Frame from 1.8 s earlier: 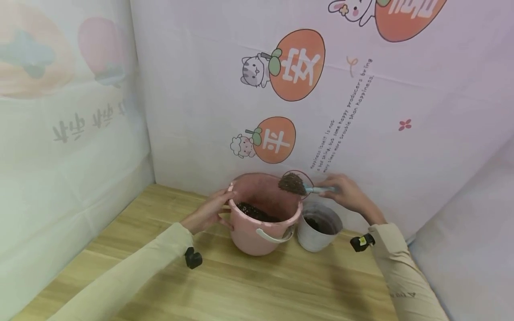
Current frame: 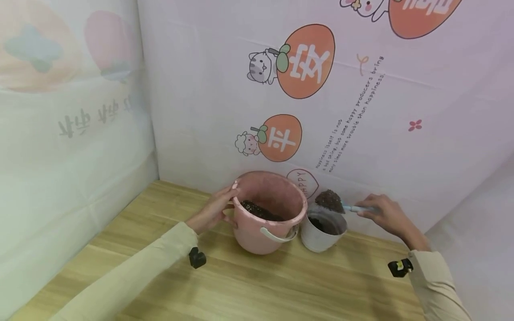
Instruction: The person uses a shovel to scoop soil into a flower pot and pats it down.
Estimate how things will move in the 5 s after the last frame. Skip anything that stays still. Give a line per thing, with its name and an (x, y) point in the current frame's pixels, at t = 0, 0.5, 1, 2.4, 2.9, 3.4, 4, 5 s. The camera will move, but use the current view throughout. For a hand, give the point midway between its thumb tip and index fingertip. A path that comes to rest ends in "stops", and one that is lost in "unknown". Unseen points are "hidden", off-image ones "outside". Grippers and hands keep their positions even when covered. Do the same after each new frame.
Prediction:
right hand: (361, 211) (365, 216) (367, 214) (362, 195) (349, 188) (336, 182) (301, 182) (281, 188)

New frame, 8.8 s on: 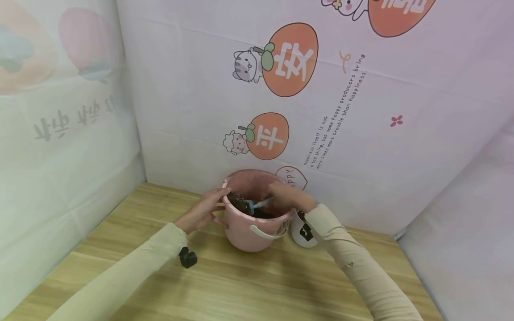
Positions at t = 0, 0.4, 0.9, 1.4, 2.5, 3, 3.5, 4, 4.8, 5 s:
right hand: (271, 208) (278, 199) (283, 194) (289, 194) (294, 191) (300, 195) (302, 198) (313, 194) (340, 194) (349, 196)

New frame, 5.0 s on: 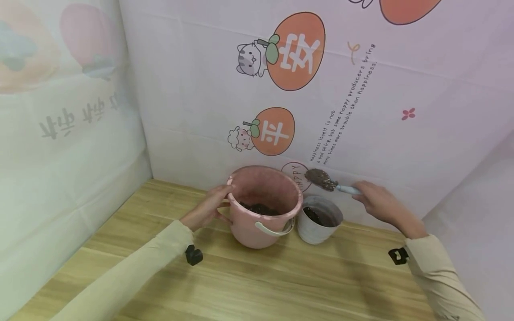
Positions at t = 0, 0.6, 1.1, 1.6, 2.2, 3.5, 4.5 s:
right hand: (357, 194) (365, 211) (362, 213) (367, 210) (358, 210) (366, 185) (338, 172)

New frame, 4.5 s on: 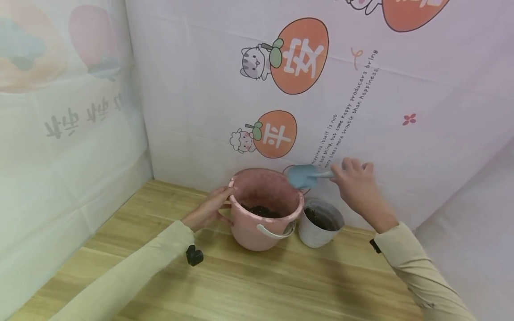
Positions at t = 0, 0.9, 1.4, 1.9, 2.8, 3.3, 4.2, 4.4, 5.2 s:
right hand: (340, 175) (294, 183) (282, 191) unknown

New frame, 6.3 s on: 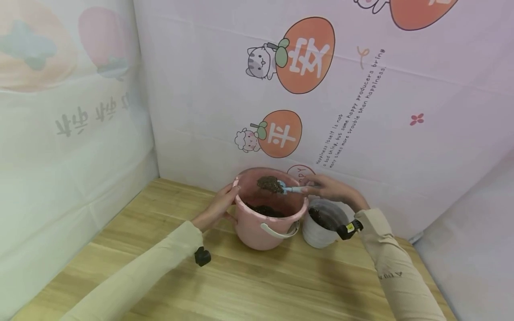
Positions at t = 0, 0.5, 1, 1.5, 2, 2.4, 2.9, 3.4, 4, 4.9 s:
right hand: (305, 190) (309, 191) (321, 187) (336, 184) (349, 188) (361, 194) (368, 201) (371, 201) (367, 201) (352, 174)

